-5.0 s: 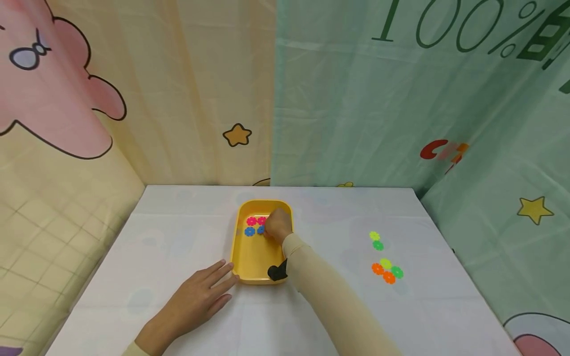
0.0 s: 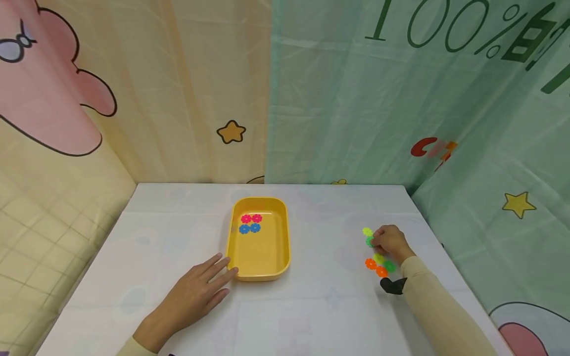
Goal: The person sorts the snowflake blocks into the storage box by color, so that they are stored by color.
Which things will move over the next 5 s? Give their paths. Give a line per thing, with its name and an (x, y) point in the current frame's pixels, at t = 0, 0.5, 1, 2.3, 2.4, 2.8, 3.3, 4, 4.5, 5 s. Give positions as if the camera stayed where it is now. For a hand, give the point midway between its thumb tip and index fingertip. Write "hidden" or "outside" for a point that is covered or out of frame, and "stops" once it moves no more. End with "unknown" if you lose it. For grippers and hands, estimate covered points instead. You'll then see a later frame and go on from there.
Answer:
green snowflake block: (370, 240) (363, 237) (352, 225) (284, 205) (278, 207) (258, 214) (244, 226) (244, 240) stops
right hand: (373, 243) (368, 235) (355, 222) (286, 203) (280, 204) (260, 212) (245, 223) (245, 236) (245, 235) (249, 227)

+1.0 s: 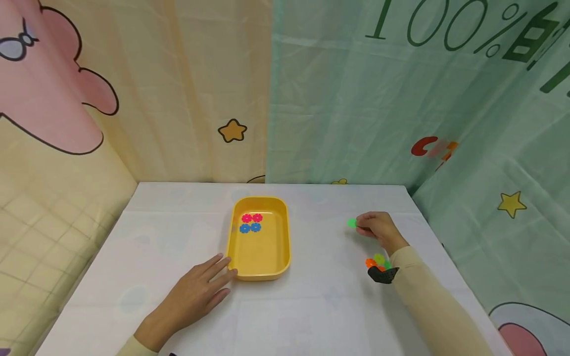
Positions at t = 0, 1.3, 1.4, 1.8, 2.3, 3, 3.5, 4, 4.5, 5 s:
green snowflake block: (353, 223) (285, 203) (279, 205) (259, 212) (245, 224) (244, 238) stops
right hand: (356, 221) (287, 201) (280, 203) (260, 210) (246, 222) (246, 235) (246, 234) (249, 226) (273, 207) (335, 200)

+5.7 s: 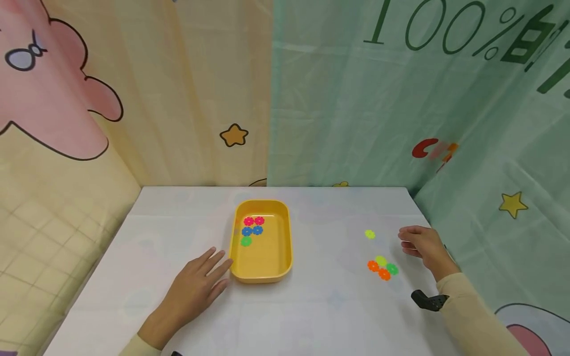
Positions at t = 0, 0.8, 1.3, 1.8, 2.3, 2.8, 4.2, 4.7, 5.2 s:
green snowflake block: (392, 269) (392, 269) (390, 268) (390, 267) (390, 267) (382, 247) (331, 207) (312, 202) (287, 201)
right hand: (400, 234) (393, 263) (391, 268) (392, 270) (394, 265) (387, 245) (335, 206) (315, 200) (290, 199)

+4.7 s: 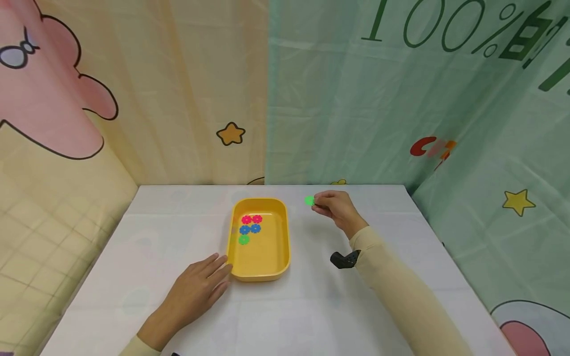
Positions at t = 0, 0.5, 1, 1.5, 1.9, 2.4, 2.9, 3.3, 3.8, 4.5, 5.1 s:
green snowflake block: (310, 201) (285, 200) (264, 207) (258, 219) (256, 227) (254, 238) stops
right hand: (313, 199) (287, 198) (267, 205) (260, 217) (257, 226) (256, 234) (259, 235) (255, 227) (268, 218) (328, 208) (373, 207)

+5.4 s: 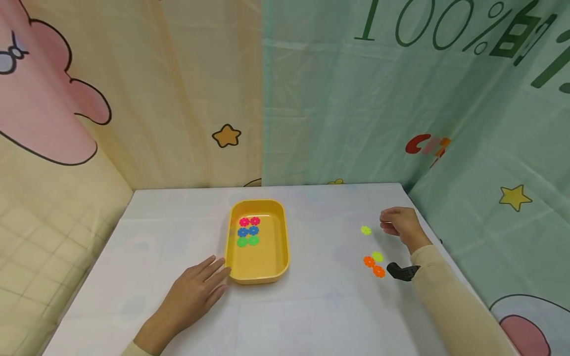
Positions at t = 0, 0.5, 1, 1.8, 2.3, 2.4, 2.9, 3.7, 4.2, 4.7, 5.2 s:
yellow snowflake block: (366, 230) (366, 230) (365, 230) (364, 229) (364, 229) (363, 229) (353, 229) (334, 210) (320, 204) (297, 204) (268, 218)
right hand: (381, 215) (376, 229) (364, 229) (364, 234) (364, 234) (364, 234) (356, 227) (338, 209) (323, 201) (298, 202) (269, 216)

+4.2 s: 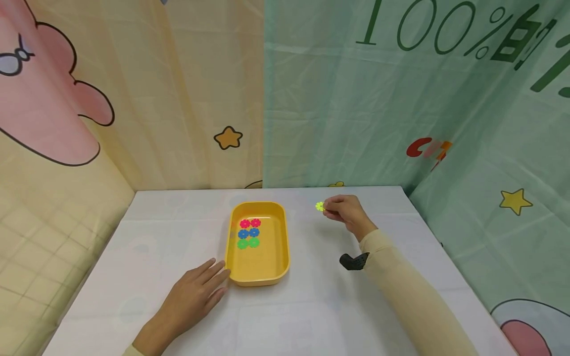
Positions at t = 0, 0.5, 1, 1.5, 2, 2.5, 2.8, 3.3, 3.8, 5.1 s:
yellow snowflake block: (321, 207) (297, 206) (268, 221) (252, 234) (244, 252) stops
right hand: (323, 204) (299, 205) (270, 218) (253, 233) (245, 249) (245, 252) (246, 253) (248, 247) (262, 227) (389, 241)

